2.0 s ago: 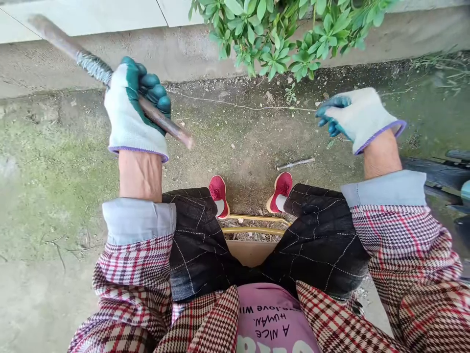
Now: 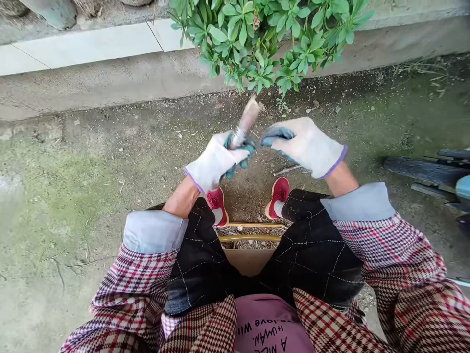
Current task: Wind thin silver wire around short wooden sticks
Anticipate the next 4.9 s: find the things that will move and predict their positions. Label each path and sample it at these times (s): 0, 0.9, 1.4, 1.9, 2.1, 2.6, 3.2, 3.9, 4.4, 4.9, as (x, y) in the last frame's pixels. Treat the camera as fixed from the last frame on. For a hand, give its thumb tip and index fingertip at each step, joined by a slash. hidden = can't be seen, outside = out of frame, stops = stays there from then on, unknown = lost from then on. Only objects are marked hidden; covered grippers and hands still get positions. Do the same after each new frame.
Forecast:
thick wooden stick wrapped with wire: (237, 140) (254, 166) (245, 161) (236, 146) (250, 166) (236, 148) (234, 144) (236, 145) (240, 148) (250, 168)
thin silver wire strand: (256, 135) hidden hidden (247, 151) (260, 156) hidden hidden hidden hidden hidden
left hand: (251, 155)/(252, 153) (243, 170)/(247, 169) (238, 167)/(242, 167) (235, 155)/(237, 153) (243, 168)/(245, 171) (231, 153)/(234, 153) (231, 152)/(234, 151) (229, 150)/(232, 148) (243, 159)/(245, 158) (242, 171)/(246, 175)
right hand: (264, 144)/(259, 150) (265, 153)/(265, 158) (262, 154)/(265, 160) (247, 158)/(256, 166) (260, 148)/(264, 154) (253, 159)/(253, 165) (244, 158)/(251, 165) (249, 161)/(252, 167) (253, 149)/(257, 157) (264, 149)/(265, 156)

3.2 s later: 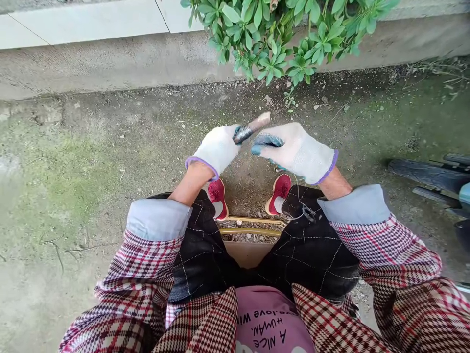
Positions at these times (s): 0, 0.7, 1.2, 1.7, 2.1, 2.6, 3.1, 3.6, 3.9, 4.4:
thick wooden stick wrapped with wire: (240, 135) (242, 137) (247, 140) (256, 161) (231, 120) (224, 126) (258, 152) (233, 135) stops
thin silver wire strand: hidden hidden hidden hidden (253, 127) (253, 130) (254, 136) (255, 141) (259, 136) (260, 140)
left hand: (237, 144)/(240, 143) (235, 141)/(238, 140) (249, 152)/(251, 151) (247, 164)/(251, 169) (248, 108)/(258, 117) (245, 125)/(240, 120) (265, 160)/(260, 157) (255, 133)/(247, 128) (251, 126)/(242, 121) (256, 134)/(243, 126)
right hand: (252, 150)/(258, 158) (256, 153)/(258, 160) (260, 141)/(264, 150) (272, 142)/(273, 149) (260, 140)/(269, 150) (263, 143)/(266, 152) unknown

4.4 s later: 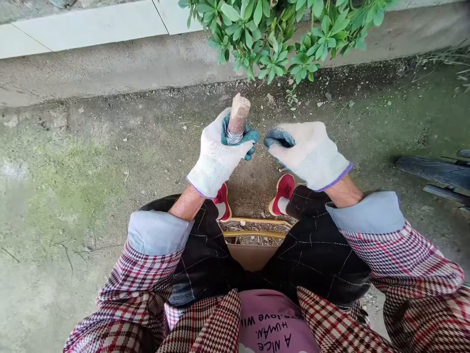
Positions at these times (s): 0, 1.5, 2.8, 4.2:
thick wooden stick wrapped with wire: (234, 137) (234, 139) (268, 155) (276, 162)
thin silver wire strand: (261, 142) (272, 126) (300, 162) (305, 160)
left hand: (257, 136)/(244, 128) (251, 137)/(242, 131) (300, 164)/(282, 169) (296, 170)/(292, 171)

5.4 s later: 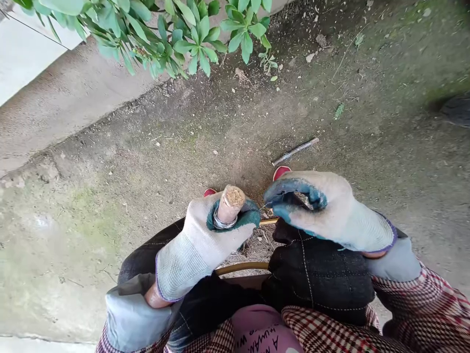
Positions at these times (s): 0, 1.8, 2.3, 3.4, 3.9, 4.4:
thick wooden stick wrapped with wire: (225, 217) (193, 221) outside outside outside outside
thin wooden stick wrapped with wire: (295, 151) (298, 140) outside outside outside (156, 351)
left hand: (253, 219)/(252, 221) (226, 222)/(225, 203) outside outside outside outside/(119, 331)
right hand: (276, 206)/(268, 204) (295, 151)/(292, 151) outside outside outside outside

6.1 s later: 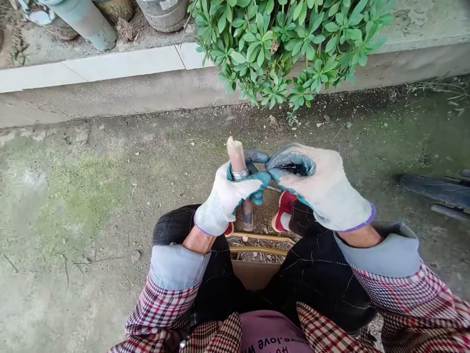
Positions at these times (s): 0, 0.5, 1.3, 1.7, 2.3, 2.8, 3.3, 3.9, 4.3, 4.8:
thick wooden stick wrapped with wire: (242, 182) (236, 184) (232, 184) (227, 184) (239, 187) (232, 188) (233, 187) (232, 186) (231, 187) (227, 185)
thin silver wire strand: (267, 172) (264, 168) (268, 172) (283, 158) (263, 173) (268, 178) (265, 184) (263, 173) (267, 174) (256, 173)
left hand: (270, 179)/(262, 159) (259, 177)/(252, 179) (256, 185)/(250, 186) (247, 170)/(245, 168) (262, 180)/(260, 176) (258, 188)/(253, 187) (260, 193)/(257, 184) (256, 184)/(253, 183) (258, 186)/(249, 185) (254, 179)/(246, 181)
right hand: (271, 173)/(269, 174) (273, 166)/(273, 168) (281, 161)/(285, 161) (287, 147)/(290, 147) (265, 172)/(266, 172) (297, 134)/(290, 143) (272, 188)/(271, 184) (270, 177)/(270, 170) (302, 136)/(301, 136) (253, 170)/(255, 166)

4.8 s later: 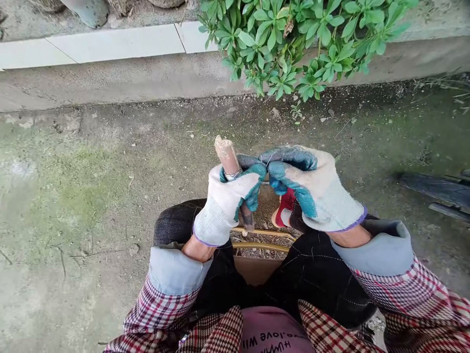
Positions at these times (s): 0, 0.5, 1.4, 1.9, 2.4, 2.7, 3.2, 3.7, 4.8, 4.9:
thick wooden stick wrapped with wire: (234, 180) (238, 180) (241, 179) (241, 178) (240, 179) (245, 181) (241, 183) (246, 219) (228, 326) (234, 326)
thin silver wire strand: (266, 169) (274, 169) (272, 169) (272, 170) (267, 174) (268, 178) hidden hidden hidden hidden
left hand: (264, 175)/(254, 177) (266, 177)/(262, 174) (268, 180)/(264, 176) (268, 180)/(266, 178) (265, 183)/(261, 182) (264, 187)/(258, 188) (258, 191)/(256, 192) (261, 218)/(261, 219) (271, 349)/(270, 331) (271, 339)/(271, 330)
right hand: (265, 166)/(265, 161) (277, 162)/(277, 160) (279, 171)/(278, 166) (277, 172)/(277, 169) (281, 176)/(267, 172) (280, 179)/(270, 178) (266, 191)/(263, 189) (273, 207)/(275, 216) (276, 324)/(290, 316) (279, 325)/(291, 314)

